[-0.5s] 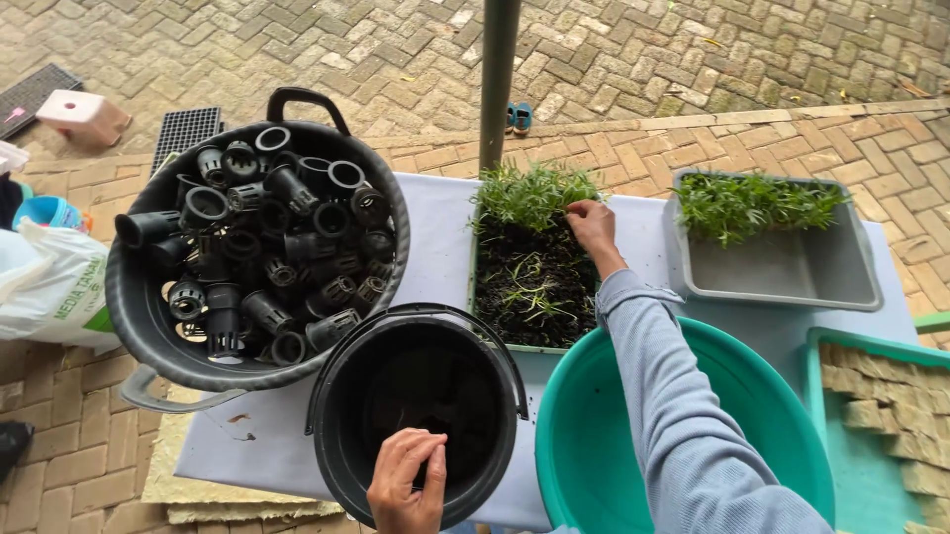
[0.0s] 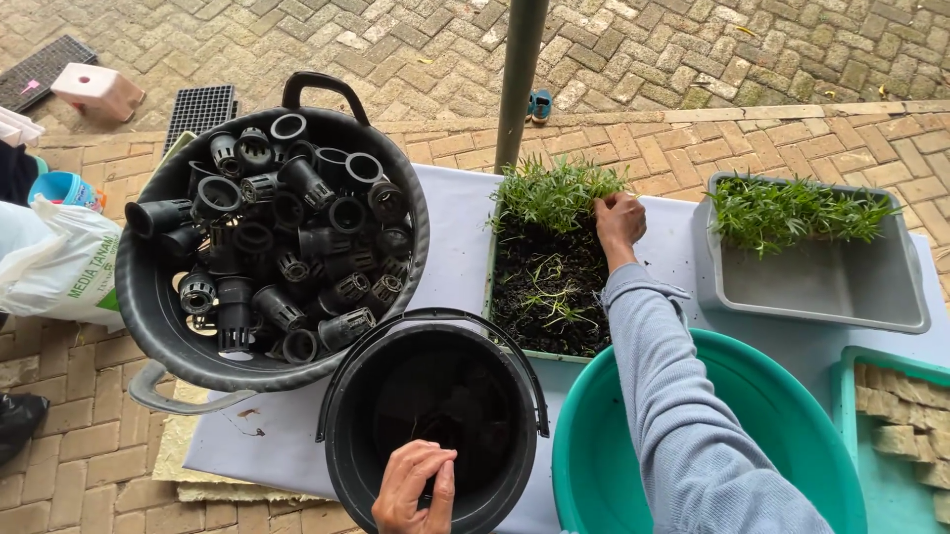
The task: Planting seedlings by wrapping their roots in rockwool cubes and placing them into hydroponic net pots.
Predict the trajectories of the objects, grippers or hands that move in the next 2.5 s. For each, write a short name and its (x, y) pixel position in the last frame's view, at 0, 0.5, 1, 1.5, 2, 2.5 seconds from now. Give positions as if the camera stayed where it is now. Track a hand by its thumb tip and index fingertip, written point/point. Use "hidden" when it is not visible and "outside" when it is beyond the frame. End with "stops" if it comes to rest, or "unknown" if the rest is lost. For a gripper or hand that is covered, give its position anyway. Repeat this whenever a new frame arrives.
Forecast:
small clump of green seedlings: (606, 185) (613, 188) (623, 194) (609, 190) stops
right hand: (597, 201)/(604, 206) (603, 199)/(613, 206) (622, 203)/(621, 210) (600, 211)/(607, 207) (606, 209)/(611, 210) (622, 205)/(624, 205)

